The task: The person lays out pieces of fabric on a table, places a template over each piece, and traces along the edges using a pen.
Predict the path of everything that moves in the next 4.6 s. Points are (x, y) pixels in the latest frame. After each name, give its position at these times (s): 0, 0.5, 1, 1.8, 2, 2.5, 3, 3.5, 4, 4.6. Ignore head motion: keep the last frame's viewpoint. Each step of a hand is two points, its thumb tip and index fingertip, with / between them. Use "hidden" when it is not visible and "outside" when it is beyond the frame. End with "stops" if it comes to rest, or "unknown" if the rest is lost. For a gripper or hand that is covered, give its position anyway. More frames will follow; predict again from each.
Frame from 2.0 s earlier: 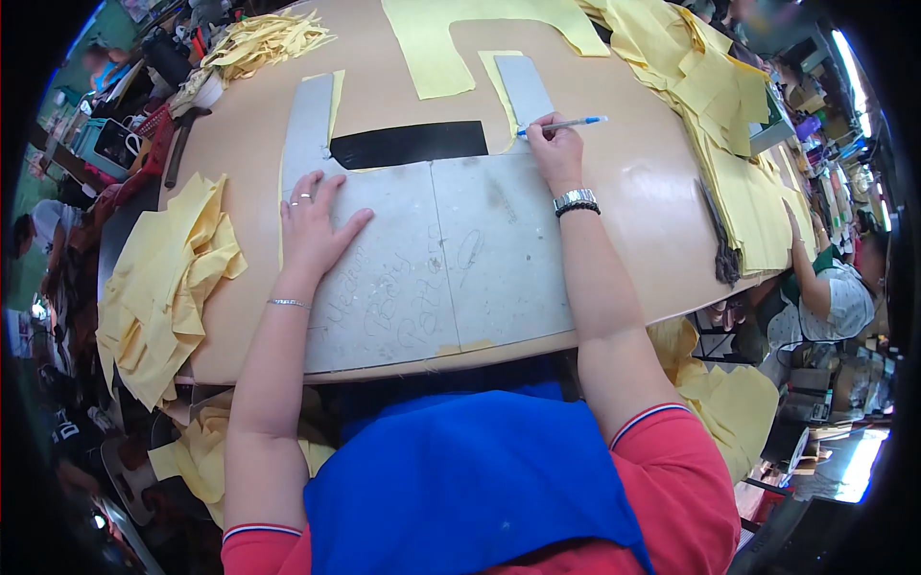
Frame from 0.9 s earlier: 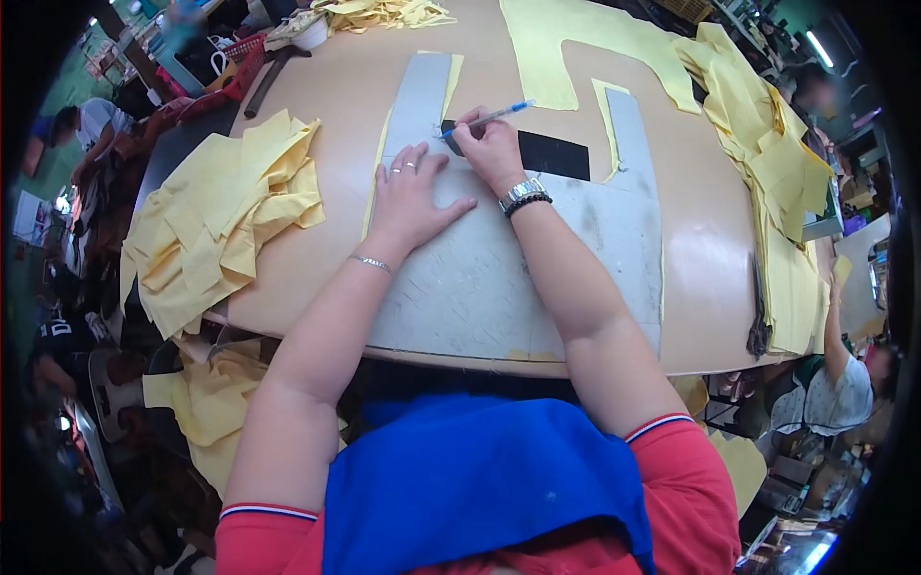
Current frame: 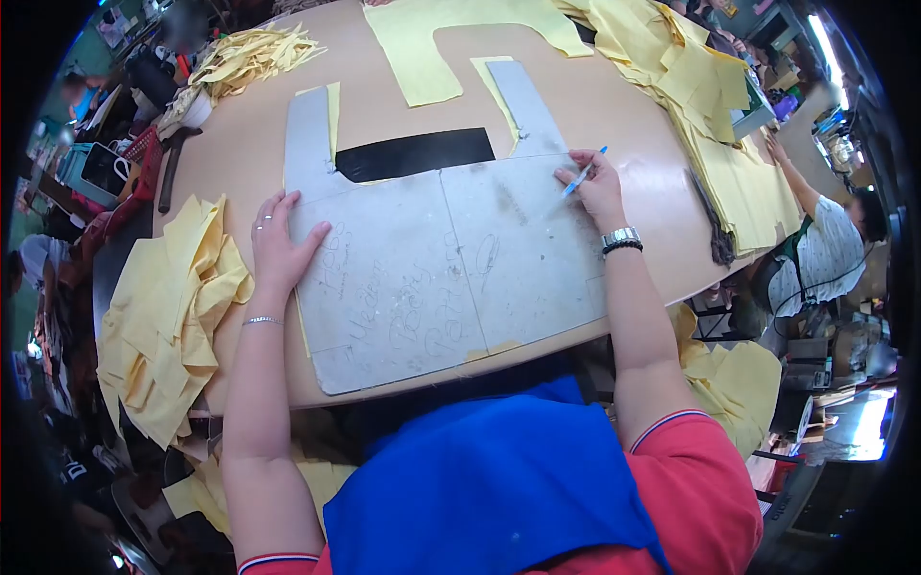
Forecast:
gray cardboard template: (449, 256) (450, 258) (438, 259) (438, 259) (438, 259) (499, 276) (662, 150) (649, 140) stops
blue ballpoint pen: (580, 178) (579, 175) (434, 124) (363, 137) (428, 118) (639, 222) (731, 232) (585, 236) stops
yellow fabric piece: (497, 98) (497, 98) (497, 98) (497, 98) (497, 98) (497, 98) (446, 238) (158, 426) (303, 499) (303, 499)
left hand: (322, 227)/(295, 195) (319, 229)/(294, 194) (321, 229)/(322, 193) (318, 229)/(320, 193) (318, 230)/(320, 194) (384, 246)/(357, 205) (342, 252)/(309, 235) (140, 506)/(137, 495) (265, 573)/outside (154, 303)/(152, 290)
right hand: (556, 173)/(569, 157) (554, 175)/(569, 159) (400, 131)/(398, 126) (340, 159)/(346, 157) (400, 117)/(393, 121) (619, 223)/(624, 216) (733, 216)/(752, 219) (562, 236)/(563, 211) stops

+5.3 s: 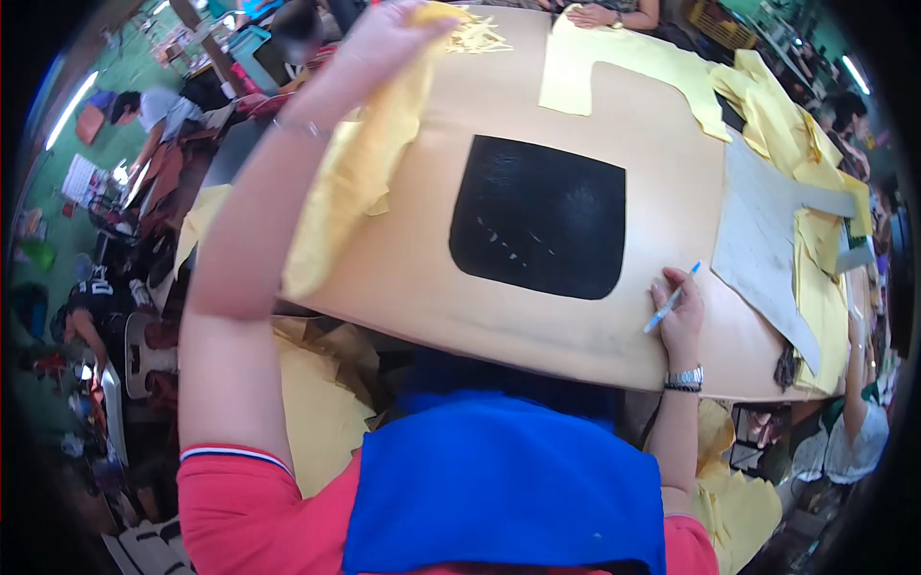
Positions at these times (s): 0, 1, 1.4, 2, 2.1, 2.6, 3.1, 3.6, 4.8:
gray cardboard template: (760, 237) (760, 237) (760, 237) (760, 237) (760, 237) (760, 237) (762, 237) (784, 185) (574, 266)
blue ballpoint pen: (672, 299) (608, 298) (814, 306) (817, 123) (800, 163) (679, 339) (767, 316) (813, 251) (705, 276)
yellow fabric piece: (360, 158) (483, 238) (545, 288) outside (612, 33) (557, 240) (559, 261) (656, 151) (656, 151)
left hand: (460, 24)/(455, 27) (493, 326)/(504, 312) (366, 230)/(369, 217) outside (471, 3)/outside (444, 291)/(468, 277) (445, 326)/(456, 307) (453, 309)/(448, 280) (450, 240)/(434, 217)
right hand: (656, 290)/(668, 273) (602, 295)/(593, 282) (785, 277)/(782, 268) (809, 83)/(810, 65) (782, 140)/(784, 122) (675, 322)/(676, 314) (768, 300)/(768, 312) (804, 212)/(811, 211) (686, 265)/(705, 250)

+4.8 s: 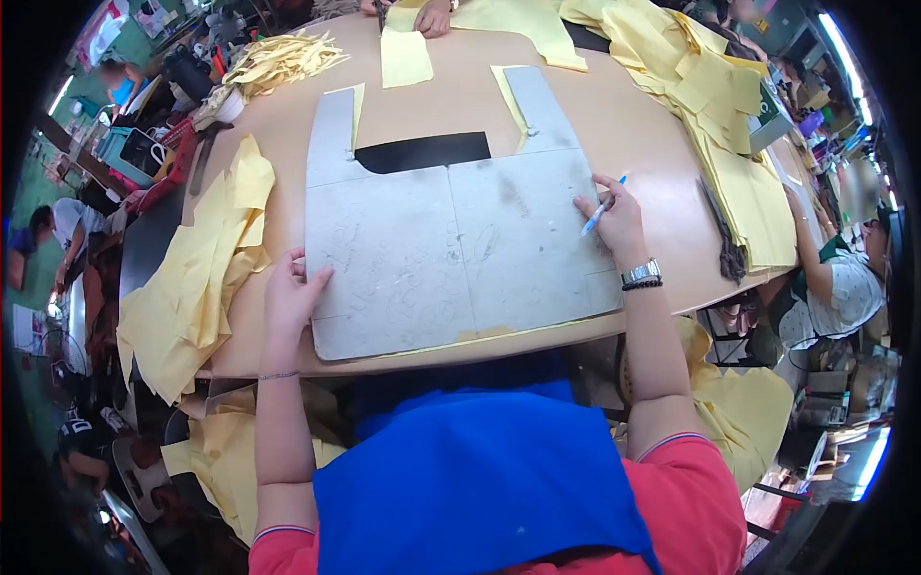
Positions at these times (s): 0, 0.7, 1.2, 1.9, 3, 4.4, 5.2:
blue ballpoint pen: (603, 206) (596, 200) (606, 207) (606, 215) (608, 209) (607, 184) (494, 148)
left hand: (330, 269)/(311, 252) (331, 269)/(312, 256) (327, 268)/(307, 249) (323, 266)/(303, 246) (320, 269)/(305, 245) (423, 197)/(420, 166) (423, 202)/(421, 168)
right hand: (577, 202)/(594, 180) (571, 198)/(589, 181) (586, 205)/(595, 191) (588, 209)/(594, 195) (587, 208)/(595, 194) (595, 156)/(574, 158) (466, 153)/(467, 150)

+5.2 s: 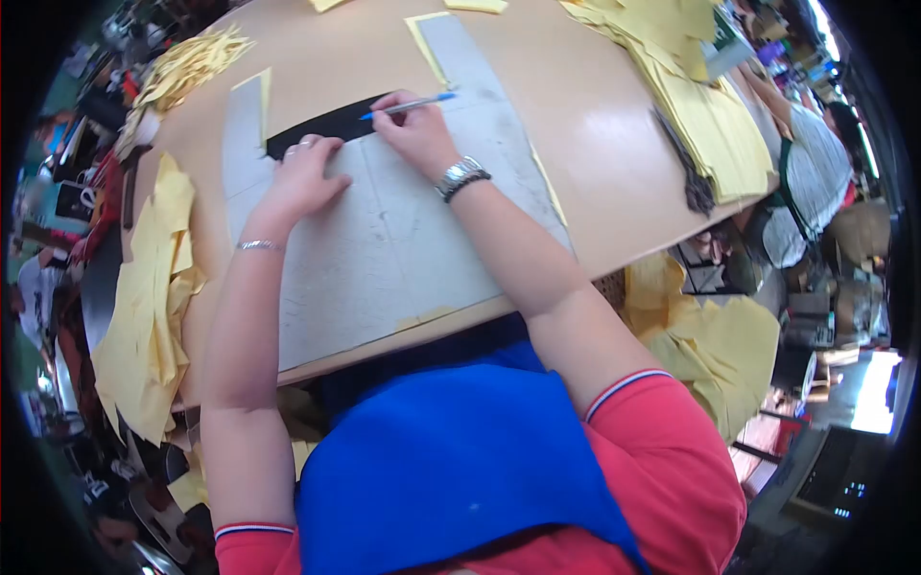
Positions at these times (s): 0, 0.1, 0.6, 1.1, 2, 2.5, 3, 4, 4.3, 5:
blue ballpoint pen: (409, 105) (408, 105) (404, 109) (401, 117) (500, 62) (491, 73) (498, 72) (294, 114) (493, 118) (499, 102)
left hand: (343, 179)/(336, 143) (346, 178)/(339, 143) (342, 187)/(329, 157) (346, 181)/(338, 154) (311, 195)/(271, 168) (311, 195)/(271, 166) (309, 194)/(268, 168) (303, 190)/(266, 170) (257, 206)/(225, 188) (263, 208)/(232, 185)
right hand: (377, 117)/(378, 113) (381, 115)/(382, 113) (372, 123)/(373, 119) (369, 132)/(374, 131) (464, 62)/(463, 64) (460, 81)/(464, 83) (468, 77)/(471, 77) (272, 132)/(276, 131) (475, 109)/(486, 99) (473, 84)/(468, 80)

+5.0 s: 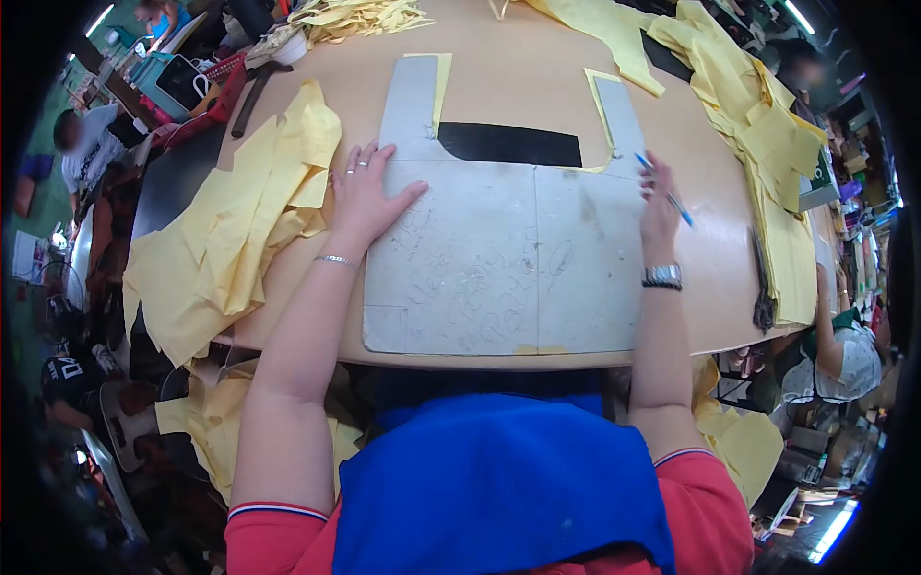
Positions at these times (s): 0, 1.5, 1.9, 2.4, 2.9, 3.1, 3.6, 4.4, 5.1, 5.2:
gray cardboard template: (521, 247) (578, 292) (654, 208) (698, 172) stops
blue ballpoint pen: (663, 190) (727, 279) (782, 312) (645, 274) (643, 272) (643, 274) (642, 275) (672, 275) (603, 299) (588, 299)
yellow fabric piece: (599, 112) (599, 112) (486, 258) (225, 331) (281, 477) stops
yellow fabric piece: hidden hidden hidden hidden hidden hidden (245, 211) (486, 241) (512, 242) (506, 243)
right hand: (651, 166)/(644, 159) (713, 266)/(724, 261) (777, 279)/(776, 275) (625, 263)/(635, 233) (626, 262)/(635, 233) (625, 265)/(636, 235) (625, 266)/(636, 236) (669, 252)/(667, 232) (570, 337)/(588, 275) (558, 327)/(572, 275)

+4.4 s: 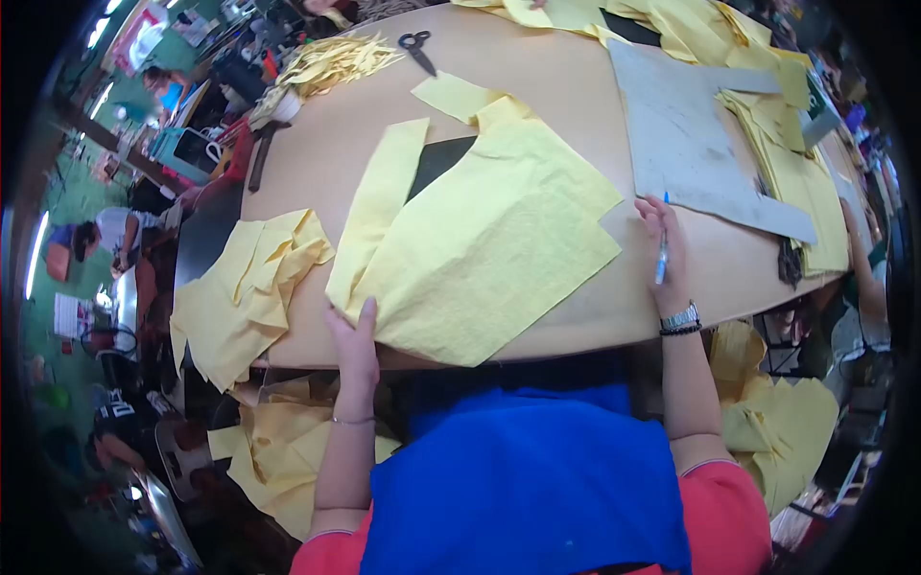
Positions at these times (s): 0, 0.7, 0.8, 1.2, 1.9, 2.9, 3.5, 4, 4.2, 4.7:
gray cardboard template: (688, 137) (688, 137) (688, 137) (688, 137) (688, 137) (687, 131) (763, 83) (559, 206) (520, 208) (517, 236)
blue ballpoint pen: (663, 240) (588, 277) (573, 280) (739, 213) (737, 19) (743, 218) (844, 153) (795, 156) (733, 164) (663, 198)
yellow fabric piece: (475, 244) (487, 239) (479, 240) (435, 262) outside (504, 241) stops
left hand: (373, 299)/(338, 283) (434, 379)/(376, 331) (396, 361)/(349, 316) (166, 302)/(151, 262) outside (414, 319)/(399, 295) (437, 330)/(425, 304) (400, 205)/(433, 190) (382, 224)/(372, 207) (383, 244)/(362, 228)
right hand: (652, 217)/(649, 198) (561, 320)/(569, 256) (548, 313)/(552, 259) (688, 207)/(681, 179) outside (738, 198)/(755, 204) (830, 102)/(832, 91) (732, 84)/(699, 58) (681, 130)/(673, 110) (629, 194)/(645, 177)

